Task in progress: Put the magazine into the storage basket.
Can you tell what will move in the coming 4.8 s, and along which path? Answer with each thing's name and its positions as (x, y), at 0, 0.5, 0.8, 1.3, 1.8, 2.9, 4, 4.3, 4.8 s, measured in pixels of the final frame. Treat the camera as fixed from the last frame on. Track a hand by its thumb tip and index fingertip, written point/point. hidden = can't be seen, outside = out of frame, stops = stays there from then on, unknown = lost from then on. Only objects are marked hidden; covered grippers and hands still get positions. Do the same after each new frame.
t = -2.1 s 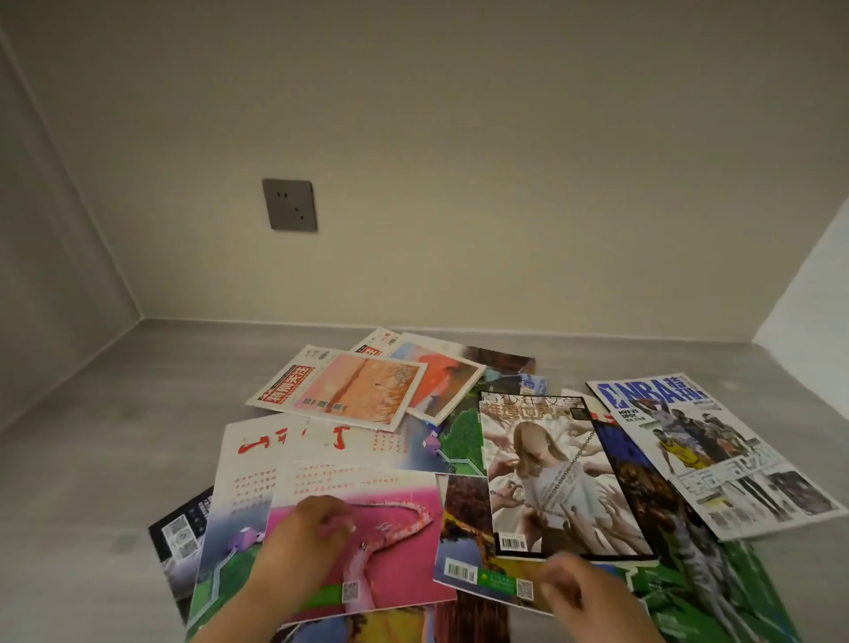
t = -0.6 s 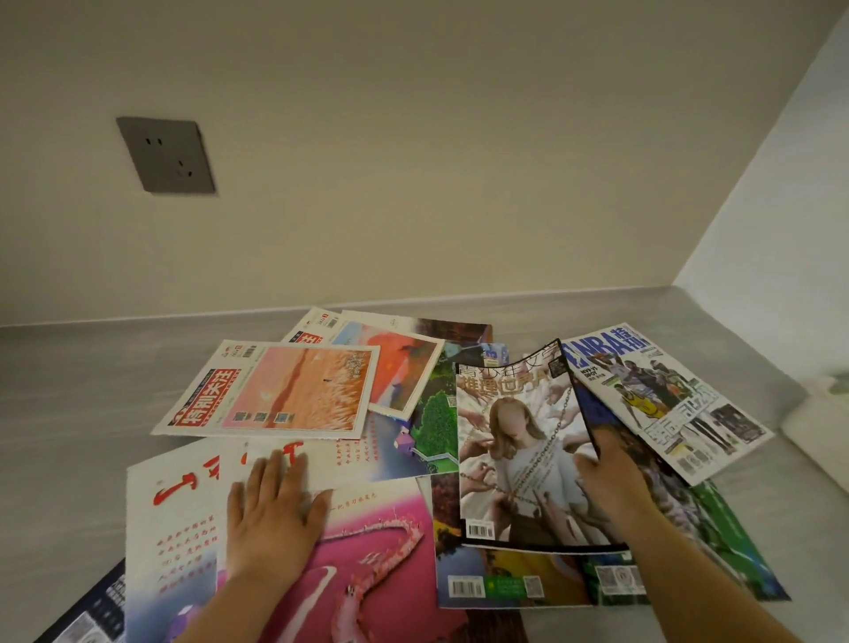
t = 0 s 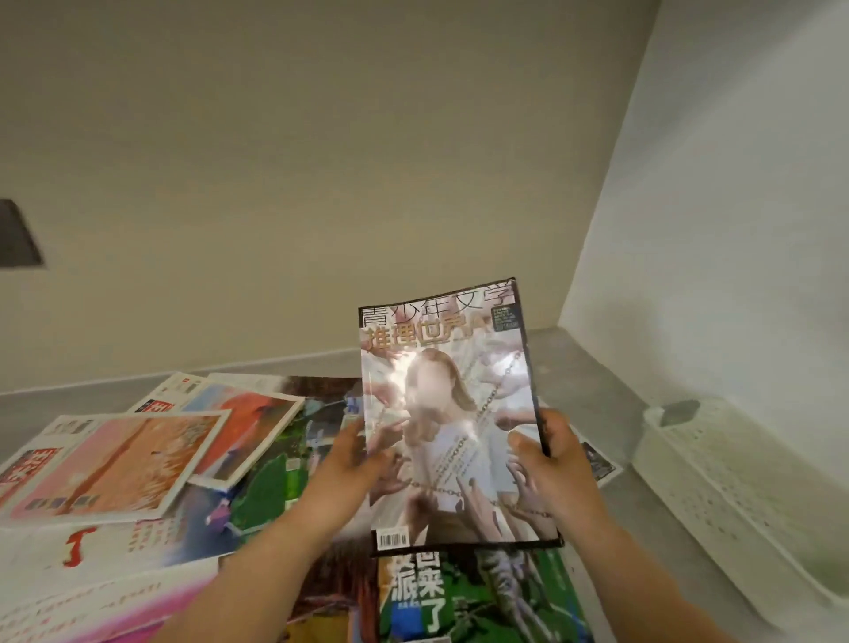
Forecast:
black-bordered magazine with girl cover: (451, 418) (738, 365) (819, 365) (833, 415) (826, 420) (805, 417) (758, 412) stops
white NBA magazine: (594, 461) (594, 461) (594, 461) (594, 461) (594, 461) (594, 461) (532, 432) (518, 436) (518, 433)
white perforated storage basket: (749, 504) (749, 504) (749, 504) (749, 504) (730, 510) (725, 500) stops
left hand: (389, 453)/(388, 421) (630, 372)/(643, 355) (722, 354)/(724, 344) (746, 393)/(730, 388) (668, 408)/(665, 417) (731, 408)/(735, 372) (462, 479)/(441, 445) (460, 478)/(439, 442) (479, 460)/(453, 440)
right hand: (509, 435)/(500, 419) (775, 401)/(800, 392) outside outside outside outside (569, 450)/(564, 429) (551, 448)/(557, 428) (548, 448)/(561, 419)

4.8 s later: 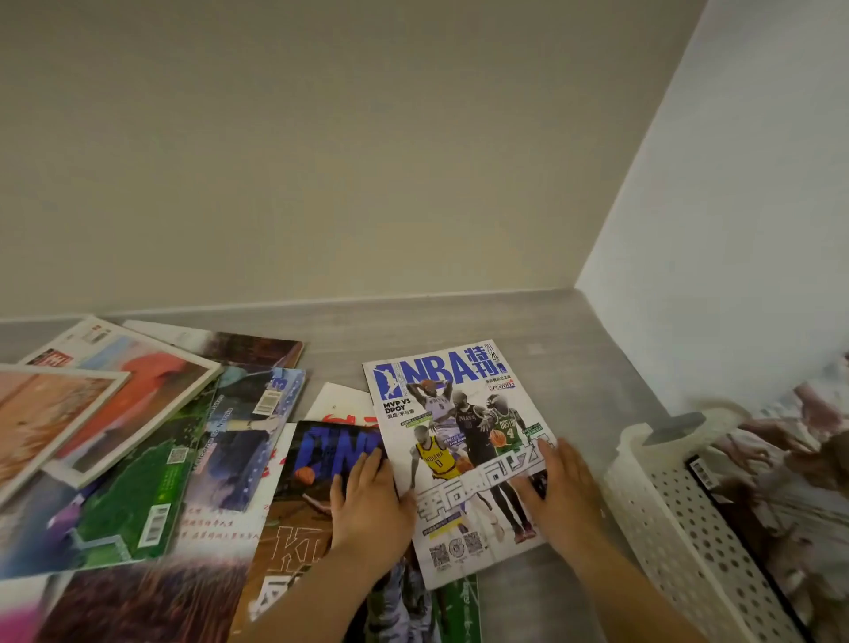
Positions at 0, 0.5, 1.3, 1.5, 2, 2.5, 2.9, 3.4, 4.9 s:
white NBA magazine: (464, 453) (464, 456) (678, 406) outside outside outside outside outside outside
left hand: (410, 478)/(388, 441) (412, 467)/(406, 426) (503, 403)/(536, 358) (655, 344)/(664, 314) (769, 399)/(758, 383) (774, 398)/(764, 390) (788, 402)/(791, 381) (763, 403)/(762, 396) (264, 526)/(280, 522)
right hand: (511, 467)/(539, 427) (507, 496)/(532, 449) (788, 411)/(793, 400) outside outside outside outside outside (518, 552)/(519, 519)

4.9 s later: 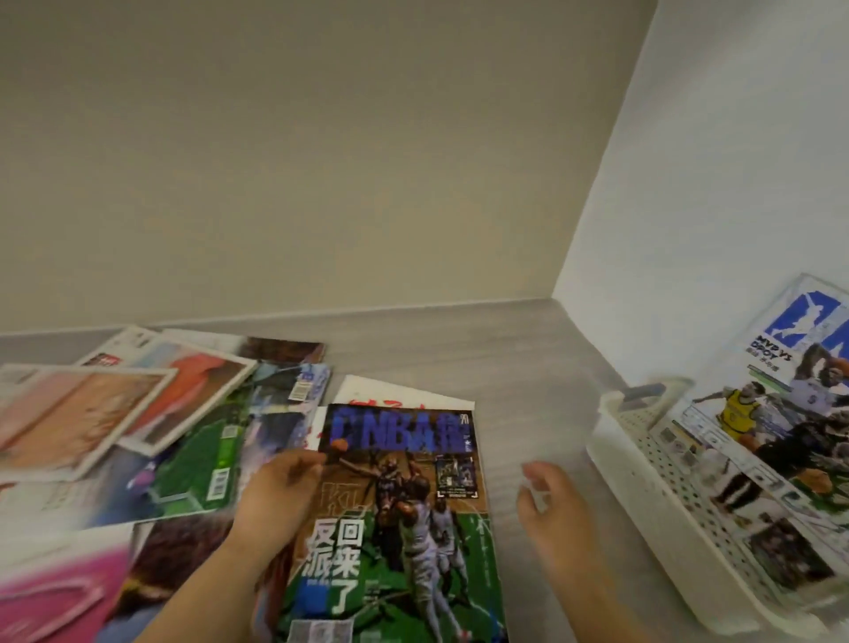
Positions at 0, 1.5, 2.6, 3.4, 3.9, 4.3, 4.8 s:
dark green NBA magazine: (398, 524) (439, 441) (784, 375) (757, 444) (778, 443) (788, 439) (768, 442)
left hand: (317, 470)/(330, 465) (347, 438)/(371, 394) (697, 330)/(700, 313) (691, 384)/(703, 373) (719, 364)/(745, 344) (723, 375)/(728, 362) (642, 394)/(647, 369)
right hand: (518, 482)/(517, 459) (501, 450)/(497, 435) outside outside outside outside outside

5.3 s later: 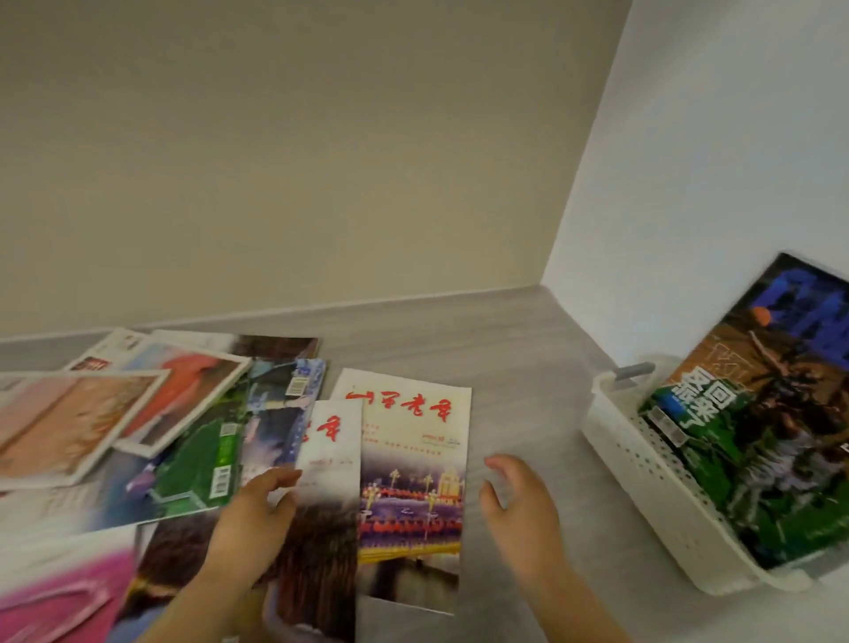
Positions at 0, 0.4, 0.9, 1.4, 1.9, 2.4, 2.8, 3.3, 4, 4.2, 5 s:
red-titled magazine with purple flags cover: (405, 484) (402, 474) (401, 485) (463, 493) (488, 510) (478, 438) (541, 368) (750, 339) (730, 407) (736, 407) (754, 411)
left hand: (290, 493)/(301, 476) (258, 569)/(276, 487) (274, 543)/(276, 514) (326, 540)/(319, 484) (431, 477)/(425, 478) (406, 420)/(429, 398) (455, 368)/(470, 349) (637, 313)/(643, 295) (657, 362)/(659, 354) (666, 357)/(663, 344) (707, 353)/(707, 334)
right hand: (478, 473)/(481, 449) (403, 504)/(448, 462) (433, 491)/(432, 504) (518, 512)/(515, 510) (556, 525)/(551, 534) (553, 476)/(564, 469) (625, 421)/(629, 391) outside (828, 474)/(834, 453) (843, 479)/outside outside

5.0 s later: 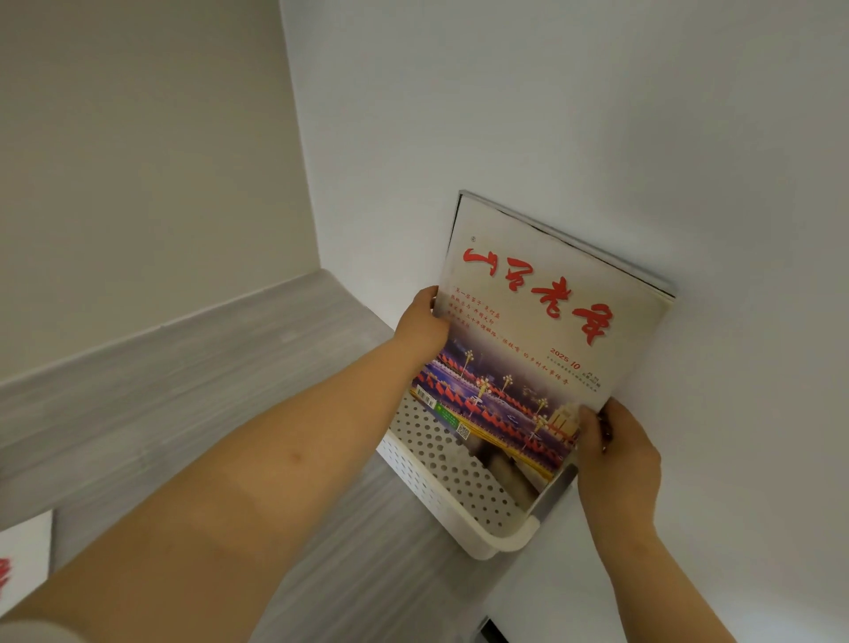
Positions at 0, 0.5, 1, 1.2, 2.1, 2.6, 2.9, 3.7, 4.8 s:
red-titled magazine with forest cover: (24, 557) (24, 557) (24, 557) (24, 557) outside outside outside (201, 508) (507, 329)
left hand: (441, 314)/(444, 290) (429, 332)/(433, 316) (263, 448)/(283, 435) (19, 626)/(38, 619) outside outside outside outside (378, 336)/(385, 343)
right hand: (586, 406)/(575, 402) (590, 405)/(590, 401) (529, 441)/(526, 428) (367, 496)/(355, 481) outside outside outside (322, 533)/(284, 545) (563, 419)/(554, 378)

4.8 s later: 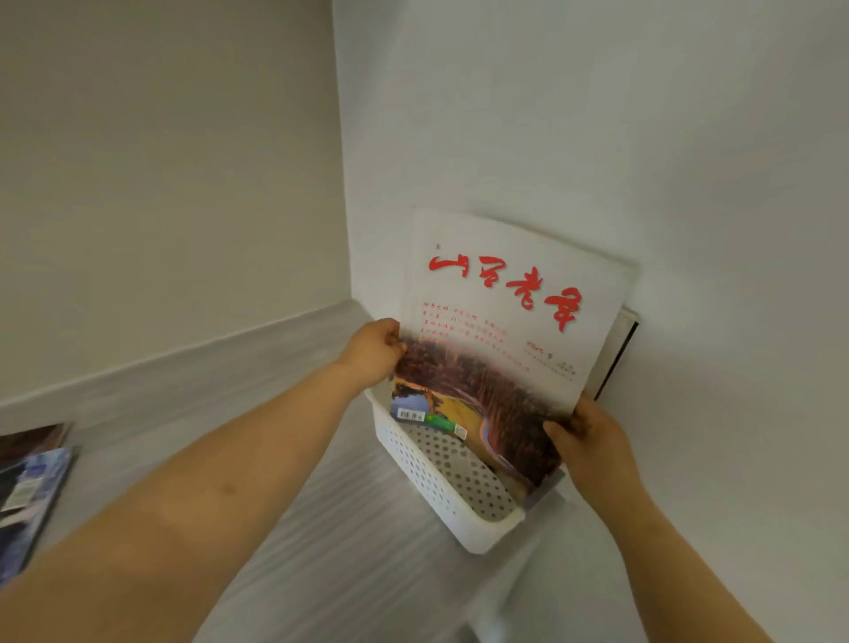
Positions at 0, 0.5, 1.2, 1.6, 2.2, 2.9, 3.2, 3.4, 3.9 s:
red-titled magazine with forest cover: (501, 345) (487, 361) (514, 358) (522, 359) (526, 365) (526, 365) (526, 365) (526, 365) hidden
white perforated storage basket: (454, 471) (454, 471) (454, 471) (454, 471) (463, 463) (462, 460) (442, 443) stops
left hand: (397, 347)/(402, 353) (395, 349)/(409, 357) (434, 344)/(446, 330) (453, 344)/(454, 333) (404, 385)/(410, 371) (393, 405)/(375, 367) (347, 404)/(345, 391) (259, 443)/(271, 433) outside
right hand: (546, 422)/(540, 387) (531, 433)/(534, 414) (554, 425)/(554, 408) (562, 414)/(566, 437) (560, 438)/(564, 443) (549, 454)/(554, 458) (514, 436)/(520, 447) (436, 440)/(436, 452) (85, 603)/(58, 610)

